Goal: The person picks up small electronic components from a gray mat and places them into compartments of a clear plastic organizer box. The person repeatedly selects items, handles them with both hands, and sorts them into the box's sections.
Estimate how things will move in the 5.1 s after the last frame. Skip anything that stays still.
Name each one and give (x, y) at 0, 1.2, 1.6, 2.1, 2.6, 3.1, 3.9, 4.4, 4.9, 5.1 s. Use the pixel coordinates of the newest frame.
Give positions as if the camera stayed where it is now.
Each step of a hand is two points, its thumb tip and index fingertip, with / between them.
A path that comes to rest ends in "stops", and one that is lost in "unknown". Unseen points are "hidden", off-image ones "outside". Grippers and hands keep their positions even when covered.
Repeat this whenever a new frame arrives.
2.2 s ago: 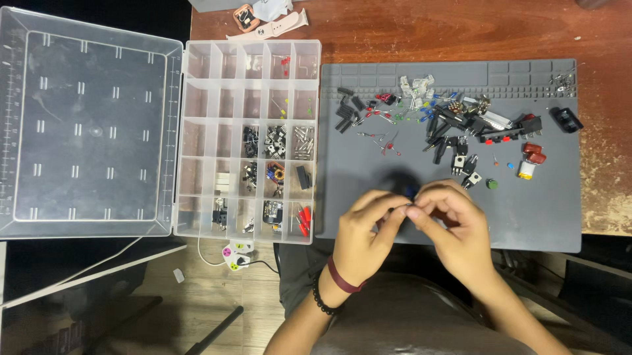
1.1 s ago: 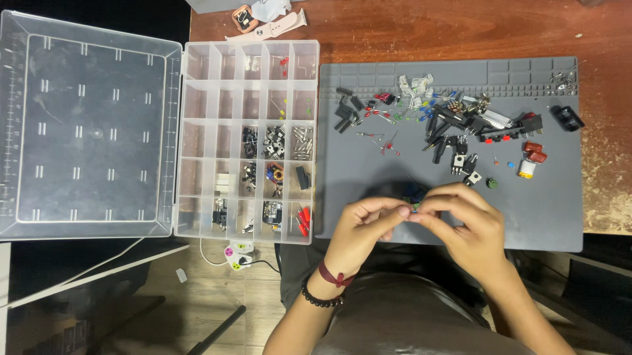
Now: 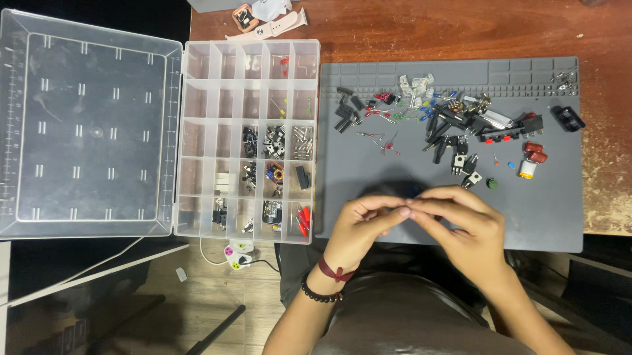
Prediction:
right hand: (410, 209)/(411, 204) (410, 209)/(410, 206) (411, 214)/(413, 208) (408, 213)/(409, 206) (422, 200)/(420, 210) (420, 200)/(418, 213) (416, 212)/(410, 209) (414, 211)/(418, 206) (414, 211)/(411, 213) (408, 216)/(404, 215)

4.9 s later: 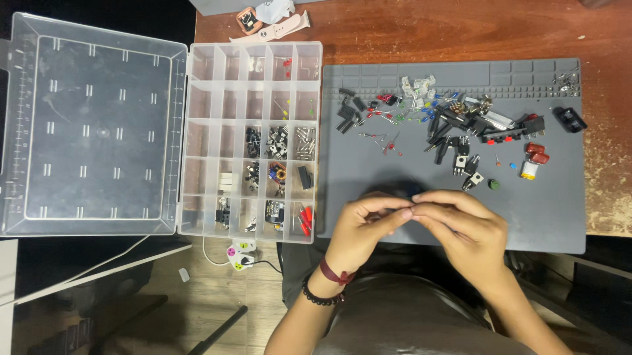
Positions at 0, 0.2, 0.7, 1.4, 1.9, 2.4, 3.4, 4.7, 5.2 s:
blue disc capacitor: (512, 165) (512, 165) (512, 165) (513, 169) (472, 170) (415, 198) (407, 203) (404, 205) hidden
left hand: (412, 213)/(412, 202) (401, 213)/(400, 205) (185, 219)/(184, 213) (193, 218)/(193, 217) (280, 200)/(282, 194) (405, 202)/(416, 195) (400, 201)/(407, 207) (400, 206)/(402, 201) (406, 206)/(416, 200)
right hand: (415, 210)/(412, 212) (409, 214)/(405, 214) (515, 182)/(519, 177) (516, 176)/(521, 165) (478, 172)/(479, 171) (417, 199)/(413, 202) (409, 206)/(411, 203) (409, 205)/(406, 202) (415, 202)/(406, 210)

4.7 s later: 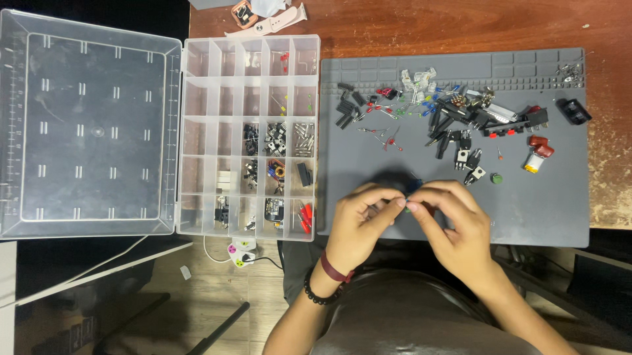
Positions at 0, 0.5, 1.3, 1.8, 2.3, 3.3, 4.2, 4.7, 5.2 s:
tiny orange ceramic capacitor: (501, 158) (501, 158) (501, 158) (501, 158) (497, 156) (430, 192) (395, 201) (401, 212) (402, 207)
left hand: (402, 202)/(403, 197) (407, 202)/(418, 195) (281, 192)/(286, 191) (192, 209)/(193, 209) (194, 216)/(203, 206) (370, 206)/(366, 183) (392, 199)/(393, 196) (402, 213)/(403, 213) (399, 207)/(405, 204)
right hand: (411, 201)/(408, 198) (417, 197)/(407, 205) (505, 161)/(505, 165) (508, 160)/(516, 151) (509, 162)/(507, 153) (435, 193)/(434, 192) (403, 203)/(400, 200) (406, 213)/(406, 211) (409, 206)/(409, 213)

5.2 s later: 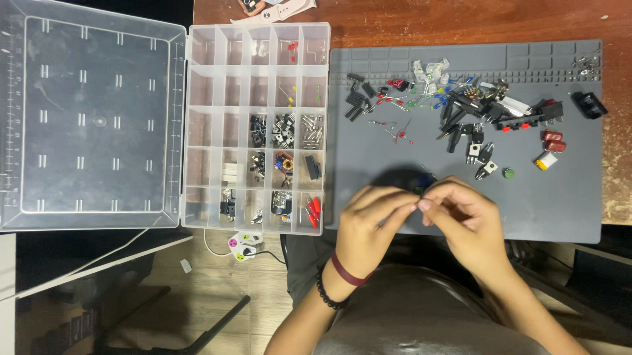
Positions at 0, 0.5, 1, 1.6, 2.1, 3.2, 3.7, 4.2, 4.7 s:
red film capacitor: (553, 136) (553, 136) (553, 136) (553, 136) (553, 136) (553, 136) (553, 136) (552, 138) (526, 142)
left hand: (414, 202)/(420, 199) (418, 203)/(421, 199) (422, 197)/(428, 193) (421, 217)/(422, 210) (419, 206)/(424, 204) (184, 177)/(189, 172) (199, 177)/(205, 173) (264, 184)/(263, 175) (380, 186)/(386, 177)
right hand: (422, 201)/(422, 208) (423, 207)/(423, 191) (434, 196)/(429, 195) (433, 213)/(426, 209) (430, 209)/(429, 207) (508, 174)/(513, 162) (551, 164)/(554, 160) (543, 148)/(565, 131) (524, 145)/(538, 155)

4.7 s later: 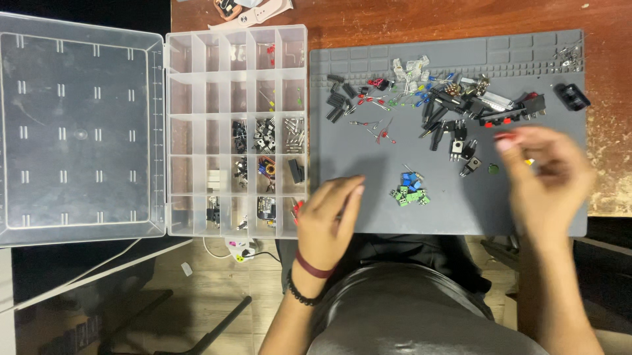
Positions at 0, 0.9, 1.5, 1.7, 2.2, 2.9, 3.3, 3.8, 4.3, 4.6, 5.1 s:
red film capacitor: (507, 137) (395, 174) (393, 178) (394, 178) (388, 181) (393, 180) (385, 180) (390, 183) (389, 187) (392, 191) (379, 185)
left hand: (357, 189)/(363, 180) (387, 176)/(394, 168) (380, 175)/(388, 169) (399, 187)/(396, 166) (384, 177)/(388, 172) (390, 181)/(392, 164) (385, 179)/(382, 169) (388, 182)/(389, 171) (384, 181)/(385, 167) (399, 197)/(395, 179) (381, 184)/(378, 174)
right hand: (505, 140)/(519, 150) (400, 176)/(402, 163) (397, 183)/(401, 170) (412, 173)/(412, 173) (390, 187)/(393, 167) (404, 175)/(393, 182) (387, 186)/(386, 169) (400, 177)/(397, 170) (383, 194)/(390, 174) (400, 181)/(404, 193) (382, 194)/(394, 163)

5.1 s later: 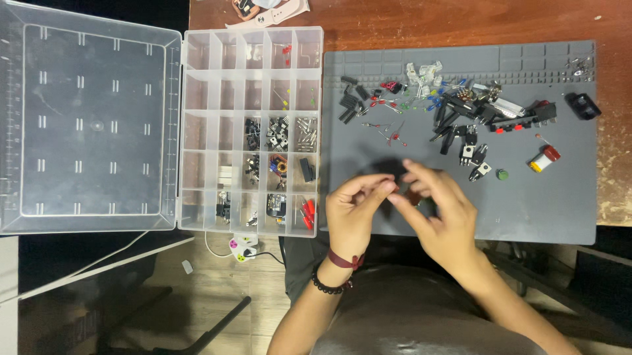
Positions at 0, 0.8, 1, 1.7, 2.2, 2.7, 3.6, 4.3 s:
red film capacitor: (394, 184) (401, 187) (404, 194) hidden hidden hidden (202, 175) (202, 175)
red film capacitor: (552, 154) (552, 154) (552, 154) (552, 154) (549, 155) (528, 145) (397, 182) (404, 182)
left hand: (393, 184)/(391, 174) (401, 188)/(404, 167) (412, 198)/(413, 181) (191, 163)/(190, 158) (192, 178)/(208, 176) (260, 162)/(250, 140) (400, 186)/(396, 179) (400, 186)/(398, 178)
right hand: (393, 194)/(407, 164) (407, 186)/(402, 179) (411, 189)/(409, 186) (550, 153)/(561, 143) (544, 159)/(554, 144) (523, 147)/(540, 153) (403, 182)/(400, 170) (406, 188)/(402, 174)

